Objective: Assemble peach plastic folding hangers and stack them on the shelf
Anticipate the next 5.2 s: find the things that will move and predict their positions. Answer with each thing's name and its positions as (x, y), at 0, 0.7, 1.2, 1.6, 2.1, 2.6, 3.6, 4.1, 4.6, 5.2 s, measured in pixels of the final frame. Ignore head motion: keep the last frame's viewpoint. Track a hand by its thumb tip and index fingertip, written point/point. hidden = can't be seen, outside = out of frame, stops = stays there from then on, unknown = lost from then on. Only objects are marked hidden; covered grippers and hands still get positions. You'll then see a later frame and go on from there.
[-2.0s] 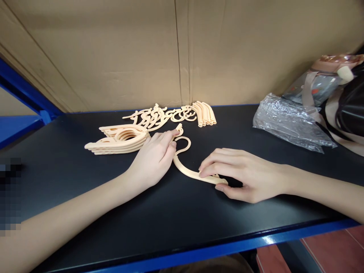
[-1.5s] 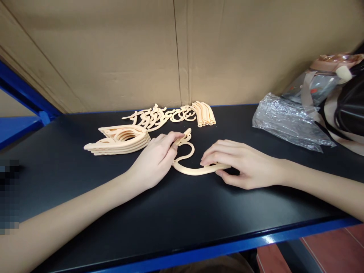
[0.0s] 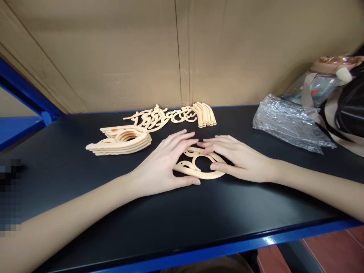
peach folding hanger: (200, 163) (197, 154) (203, 156) (144, 124) (117, 133) stops
left hand: (200, 183)/(201, 142) (198, 172)/(196, 136) (194, 171)/(199, 137) (147, 141)/(148, 111) (110, 142)/(114, 119) unknown
right hand: (212, 169)/(203, 157) (211, 170)/(204, 141) (214, 174)/(205, 143) (213, 166)/(204, 140) (209, 167)/(199, 145) (209, 168)/(198, 146) stops

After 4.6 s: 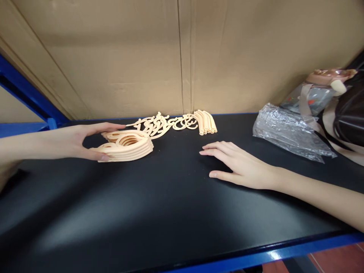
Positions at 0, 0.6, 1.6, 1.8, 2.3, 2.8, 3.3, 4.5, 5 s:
flat S-shaped hanger extension: hidden hidden (196, 147) (203, 154) (200, 151) (200, 151) (200, 151) (195, 165) (195, 165)
flat S-shaped hanger extension: hidden hidden hidden hidden hidden hidden (174, 133) (190, 173) (190, 173)
left hand: (124, 126)/(112, 108) (169, 175)/(169, 145) (207, 170)/(206, 161) (192, 155)/(194, 154) (183, 143)/(171, 129) (183, 144)/(171, 132) (189, 147)/(183, 150) (223, 201)/(225, 184) (223, 203)/(223, 186)
right hand: (211, 176)/(201, 156) (213, 176)/(201, 156) (213, 183)/(201, 155) (214, 189)/(202, 159) (214, 188)/(201, 160) (214, 188)/(201, 161) (215, 188)/(201, 160) (223, 188)/(197, 170) (222, 190)/(196, 169)

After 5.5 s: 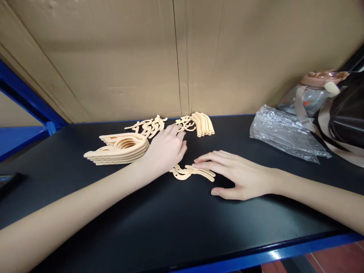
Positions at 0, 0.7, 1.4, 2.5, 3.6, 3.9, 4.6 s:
peach hanger hook: (183, 127) (178, 126) (199, 127) (188, 149) (189, 153) (195, 160) (196, 164)
curved peach hanger arm: hidden hidden hidden hidden (216, 116) (202, 112) (192, 146)
curved peach hanger arm: hidden hidden hidden hidden (215, 118) (201, 115) (191, 149)
left hand: (184, 140)/(183, 136) (181, 140)/(179, 133) (197, 151)/(203, 133) (184, 162)/(182, 162) (183, 165)/(189, 158) (184, 170)/(193, 167) (175, 158)/(184, 156)
right hand: (213, 194)/(193, 168) (212, 194)/(193, 169) (217, 152)/(209, 139) (210, 131)/(206, 127) (220, 121)/(228, 128) (213, 124)/(221, 129) (202, 157)/(208, 153)

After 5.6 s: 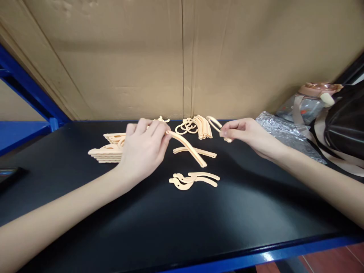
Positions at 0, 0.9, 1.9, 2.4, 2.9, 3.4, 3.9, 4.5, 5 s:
flat S-shaped hanger extension: (196, 174) (196, 174) (196, 174) (203, 177) (201, 183) stops
flat S-shaped hanger extension: (192, 181) (192, 181) (192, 181) (194, 187) (192, 191) stops
peach hanger hook: (217, 127) (202, 138) (202, 145) (201, 147) (207, 152) (208, 150) (206, 155) (205, 156) (206, 152)
curved peach hanger arm: (188, 145) (173, 162) (177, 170) (180, 183) (184, 172) (184, 171) (174, 166) (172, 166) (186, 172)
left hand: (169, 135)/(168, 133) (182, 164)/(173, 174) (185, 172)/(179, 180) (189, 195)/(193, 186) (188, 175)/(181, 182) (190, 174)/(183, 179) (191, 178)/(192, 179) (193, 177)/(190, 176) (193, 176)/(184, 180)
right hand: (219, 135)/(220, 140) (207, 147)/(203, 149) (204, 161)/(197, 157) (203, 165)/(197, 156) (203, 167)/(198, 159) (205, 163)/(198, 155) (204, 167)/(196, 158) (202, 170)/(194, 163) (203, 164)/(196, 158)

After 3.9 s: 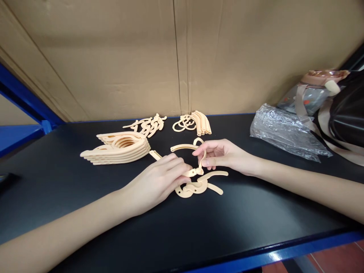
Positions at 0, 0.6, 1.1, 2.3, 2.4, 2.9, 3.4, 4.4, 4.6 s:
curved peach hanger arm: (171, 165) (168, 165) (183, 171) (172, 169) (172, 169) (172, 170) (178, 172) (177, 170) (175, 169)
left hand: (189, 178)/(190, 178) (191, 177)/(188, 176) (191, 176)/(181, 180) (190, 175)/(183, 179) (191, 174)/(182, 179) (191, 175)/(189, 172) (192, 181)/(196, 178) (190, 179)/(195, 177) (190, 178)/(195, 173)
right hand: (203, 166)/(193, 156) (200, 169)/(192, 161) (201, 162)/(194, 156) (200, 162)/(191, 155) (200, 162)/(191, 155) (201, 160)/(192, 155) (207, 168)/(199, 163) (205, 165)/(197, 162) (203, 164)/(197, 161)

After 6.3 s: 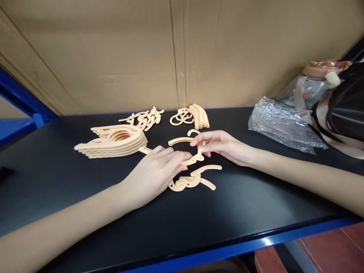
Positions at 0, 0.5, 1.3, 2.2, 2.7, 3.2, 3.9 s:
peach hanger hook: (201, 140) (201, 140) (202, 139) (204, 131) (181, 133) (173, 132) (175, 136)
curved peach hanger arm: (169, 159) (169, 159) (169, 160) (180, 156) (168, 165) (150, 179) (150, 178)
curved peach hanger arm: (185, 139) (185, 139) (185, 139) (185, 139) (190, 139) (192, 144) (195, 146)
left hand: (185, 163)/(189, 161) (183, 164)/(188, 162) (186, 164)/(189, 159) (181, 160)/(184, 158) (180, 162)/(182, 148) (181, 154)/(178, 154) (176, 147)/(184, 153)
right hand: (200, 150)/(192, 147) (198, 152)/(192, 149) (197, 150)/(192, 148) (196, 155)/(187, 152) (203, 139)/(200, 141) (205, 144)/(192, 141) (196, 154)/(197, 153)

